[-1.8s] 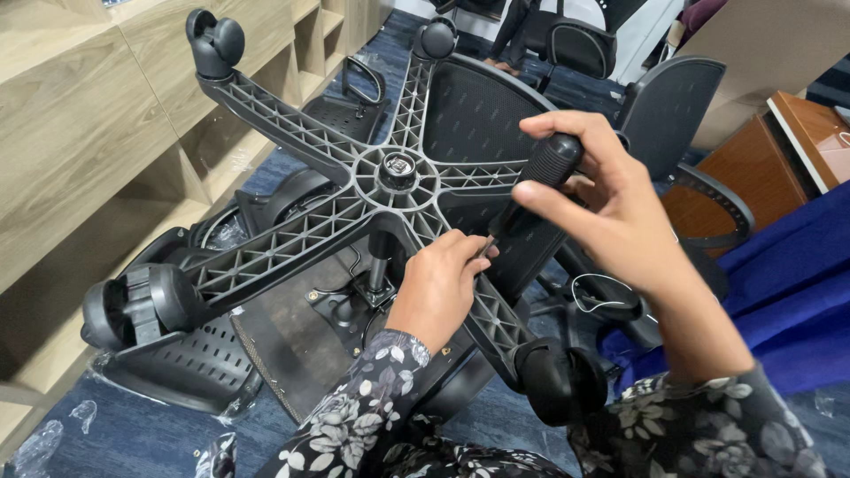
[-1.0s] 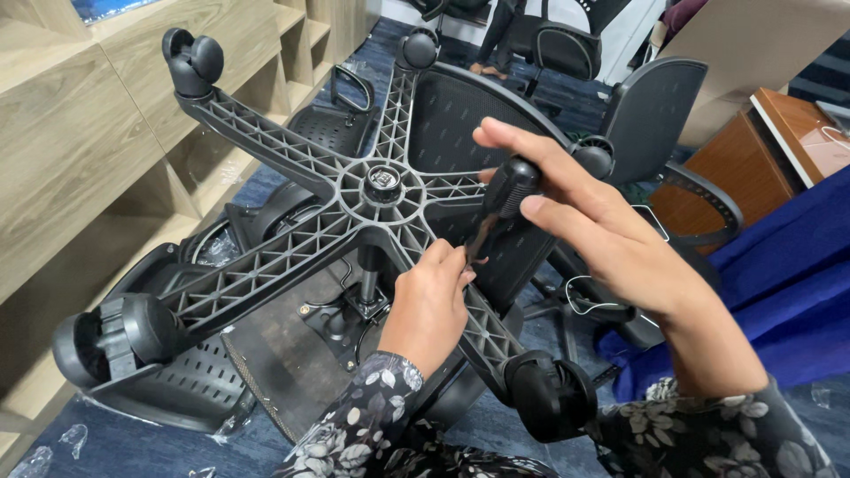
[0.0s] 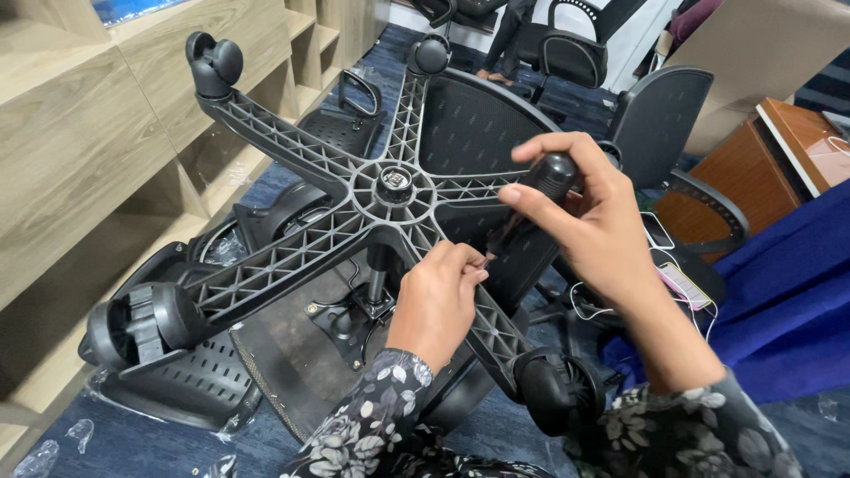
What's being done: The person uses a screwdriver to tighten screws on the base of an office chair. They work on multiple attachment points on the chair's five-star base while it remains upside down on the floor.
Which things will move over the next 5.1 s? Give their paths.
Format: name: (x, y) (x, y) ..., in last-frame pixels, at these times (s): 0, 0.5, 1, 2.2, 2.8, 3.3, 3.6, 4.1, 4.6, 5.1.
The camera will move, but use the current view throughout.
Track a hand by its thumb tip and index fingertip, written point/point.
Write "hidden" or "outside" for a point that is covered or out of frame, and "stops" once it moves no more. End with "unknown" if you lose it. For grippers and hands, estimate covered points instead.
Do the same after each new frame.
black-handled screwdriver: (522, 210) (508, 214) (499, 210) (516, 219) (511, 218) (510, 213) (507, 213) (498, 212) (495, 215) (514, 218)
left hand: (481, 268)/(479, 264) (494, 278)/(473, 259) (483, 267)/(476, 262) (479, 277)/(474, 270) (480, 282)/(469, 275) (479, 279)/(479, 267) (477, 277)/(484, 268) (475, 285)/(480, 269) (458, 286)/(472, 271) (465, 281)/(478, 270)
right hand: (508, 196)/(519, 153) (505, 217)/(506, 160) (499, 203)/(492, 150) (530, 217)/(514, 163) (504, 219)/(503, 146) (489, 192)/(509, 160) (501, 204)/(502, 165) (516, 205)/(501, 169) (502, 211)/(480, 172) (498, 196)/(513, 159)

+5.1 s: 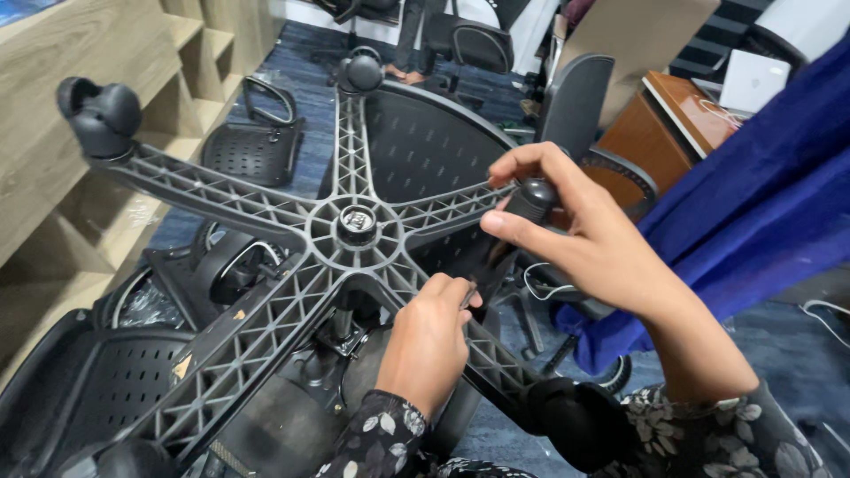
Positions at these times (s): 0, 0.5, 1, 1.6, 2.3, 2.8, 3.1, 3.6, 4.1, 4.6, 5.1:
left hand: (461, 311)/(472, 297) (481, 318)/(475, 300) (467, 314)/(481, 291) (473, 315)/(478, 300) (476, 322)/(483, 305) (475, 321)/(485, 299) (474, 323)/(482, 302) (474, 315)/(482, 297) (474, 317)/(479, 298) (474, 321)/(482, 299) (488, 334)/(488, 305)
right hand: (495, 228)/(500, 184) (495, 223)/(514, 179) (514, 207)/(496, 144) (487, 209)/(493, 179) (477, 229)/(479, 184) (500, 216)/(524, 191) (551, 227)/(504, 186) (528, 218)/(508, 159) (496, 242)/(507, 159) (490, 222)/(514, 176) (504, 245)/(524, 194)

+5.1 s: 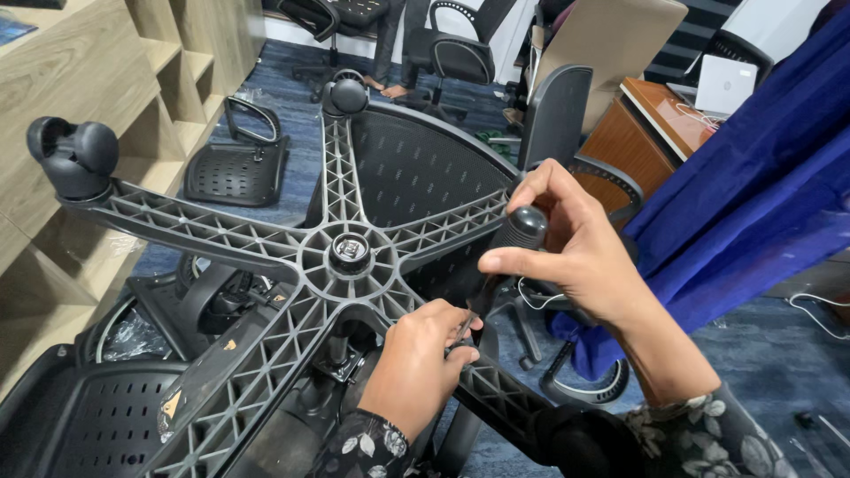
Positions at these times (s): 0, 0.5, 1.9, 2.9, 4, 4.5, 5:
black-handled screwdriver: (501, 267) (505, 265) (508, 270) (501, 296) (514, 299) (480, 287) (480, 278)
left hand: (476, 356)/(475, 326) (476, 351)/(479, 319) (463, 348)/(466, 324) (444, 363)/(448, 338) (450, 365)/(458, 349) (455, 369)/(457, 357) (457, 368)/(462, 351)
right hand: (488, 267)/(505, 214) (496, 265)/(505, 214) (505, 240)/(506, 229) (490, 295)/(499, 260) (536, 302)/(524, 246) (491, 296)/(455, 226) (472, 293)/(464, 200)

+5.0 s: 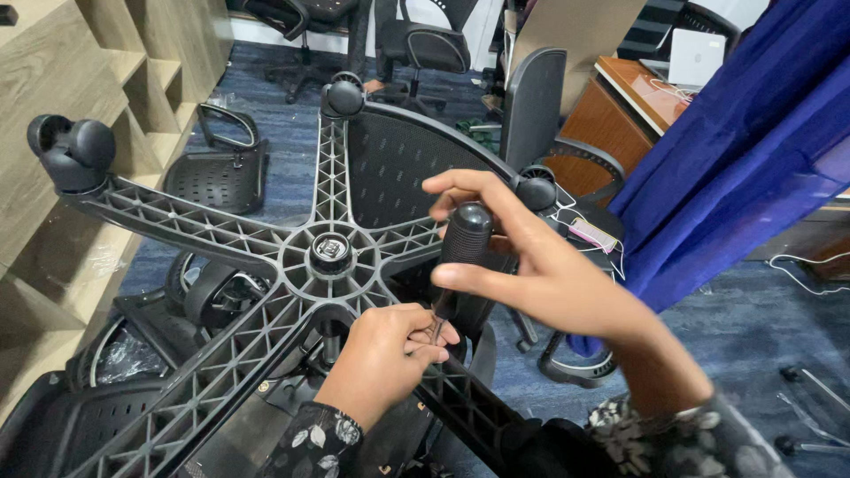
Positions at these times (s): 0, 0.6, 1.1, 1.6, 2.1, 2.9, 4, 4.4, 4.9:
black-handled screwdriver: (456, 266) (455, 273) (458, 274) (469, 271) (467, 267) (474, 276) (464, 268) (471, 273) (478, 280)
right hand: (443, 279)/(430, 191) (493, 263)/(453, 230) (495, 270)/(452, 229) (502, 261)/(461, 217) (481, 269)/(465, 216) (482, 275)/(477, 232) (483, 269)/(468, 213) (495, 270)/(478, 229) (475, 288)/(490, 233)

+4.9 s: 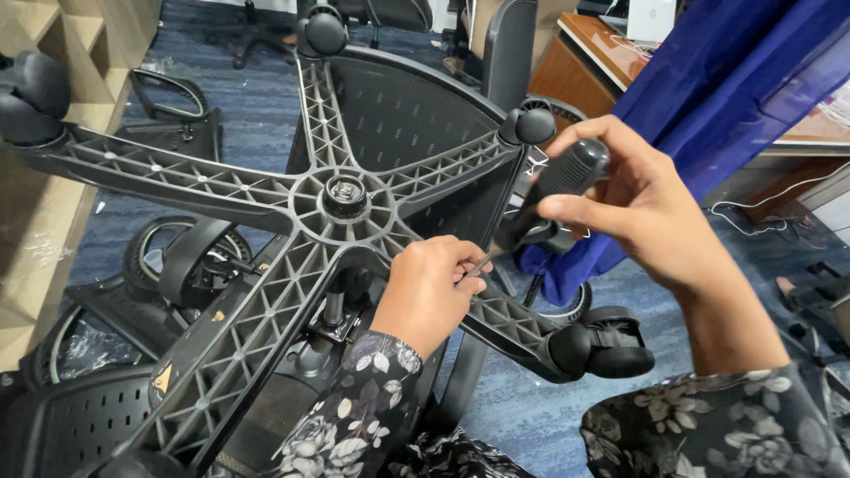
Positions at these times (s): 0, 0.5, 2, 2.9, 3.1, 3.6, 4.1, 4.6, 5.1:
black-handled screwdriver: (534, 206) (550, 213) (525, 218) (515, 203) (520, 200) (534, 202) (527, 210) (537, 207) (541, 216)
left hand: (482, 284)/(483, 261) (481, 284)/(486, 263) (480, 294)/(486, 276) (487, 291)/(487, 277) (487, 296)/(493, 275) (489, 295)/(495, 269) (478, 287)/(483, 281) (485, 294)/(492, 275) (501, 292)/(499, 265)
right hand: (542, 209)/(552, 154) (592, 191)/(568, 153) (523, 212)/(540, 170) (534, 207)/(530, 148) (524, 203)/(510, 139) (525, 205)/(545, 148) (556, 215)/(536, 157) (567, 172)/(520, 126) (535, 198)/(540, 172)

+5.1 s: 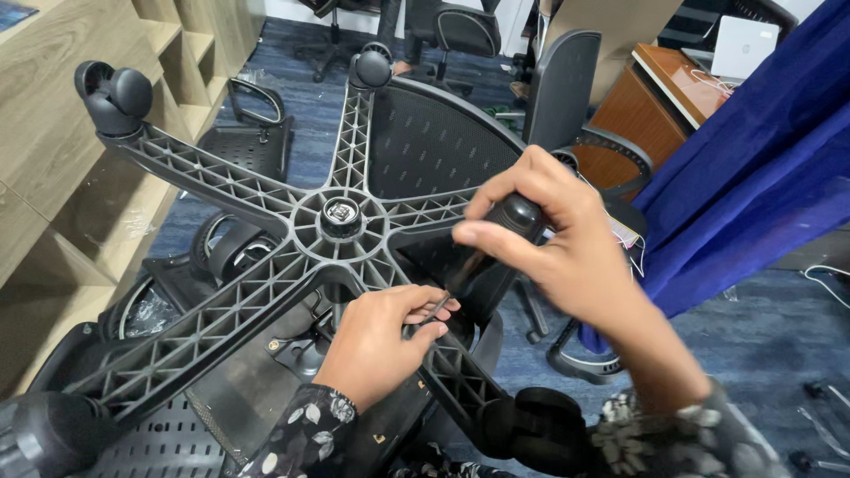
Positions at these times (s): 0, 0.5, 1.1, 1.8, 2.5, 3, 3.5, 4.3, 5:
black-handled screwdriver: (482, 256) (477, 234) (460, 236) (446, 228) (465, 228) (419, 243) (440, 238) (459, 236) (463, 254)
left hand: (442, 325)/(447, 299) (449, 305)/(445, 291) (455, 314)/(437, 291) (427, 299)/(442, 287) (432, 300)/(442, 294) (430, 310)/(429, 297) (440, 318)/(426, 288) (439, 327)/(433, 307) (440, 331)/(430, 308)
right hand: (464, 239)/(474, 214) (489, 197)/(455, 158) (474, 213)/(458, 172) (479, 211)/(458, 150) (481, 224)/(454, 146) (456, 250)/(420, 171) (442, 249)/(441, 168) (461, 233)/(483, 174) (444, 217)/(456, 187)

